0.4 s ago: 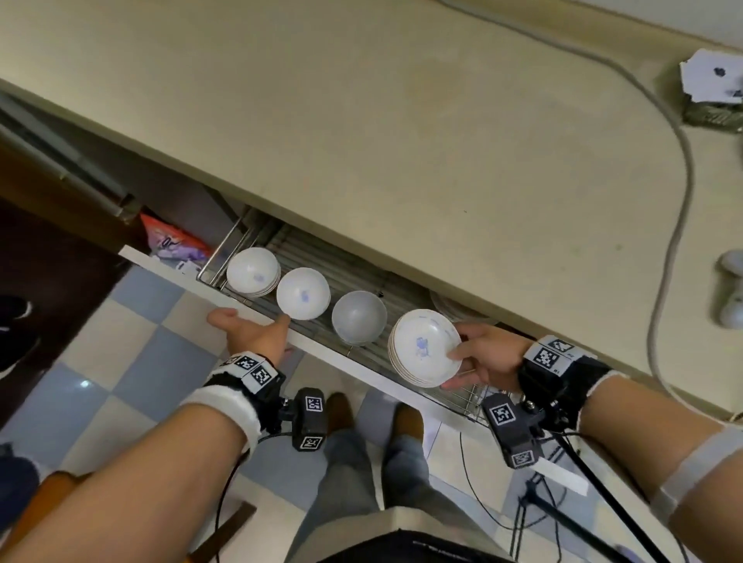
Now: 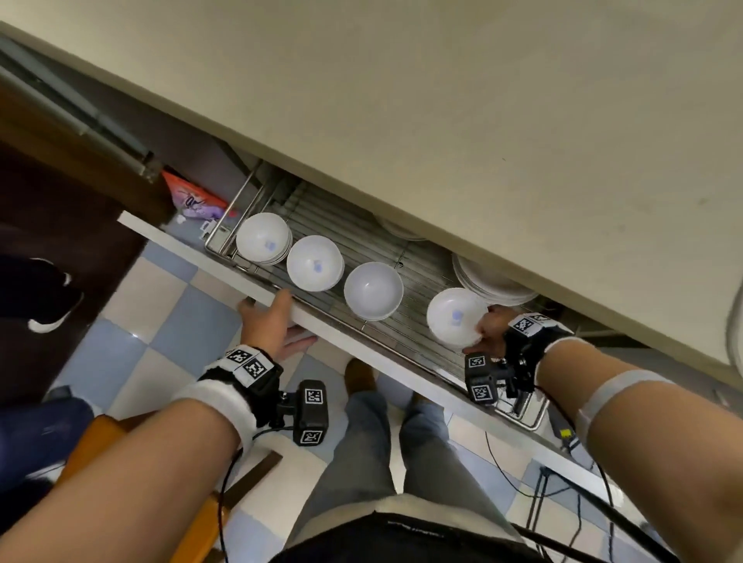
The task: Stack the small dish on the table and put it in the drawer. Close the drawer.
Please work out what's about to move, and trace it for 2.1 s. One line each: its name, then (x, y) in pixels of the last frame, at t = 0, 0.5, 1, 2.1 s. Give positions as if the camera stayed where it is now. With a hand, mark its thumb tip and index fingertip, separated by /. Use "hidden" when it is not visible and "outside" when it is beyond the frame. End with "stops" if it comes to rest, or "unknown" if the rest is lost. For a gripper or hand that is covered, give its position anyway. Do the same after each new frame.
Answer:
stack of small white dishes with blue pattern: (457, 317) (428, 320) (433, 315) hidden
drawer with grey front and wire dish rack: (360, 348) (345, 342) (344, 321) (382, 261)
left hand: (292, 293)/(265, 292) (291, 295)/(293, 300) (295, 278)/(299, 279) (350, 232)/(358, 219)
right hand: (471, 334)/(474, 320) (444, 332)/(437, 324) (463, 314)/(469, 311) (583, 150)/(527, 159)

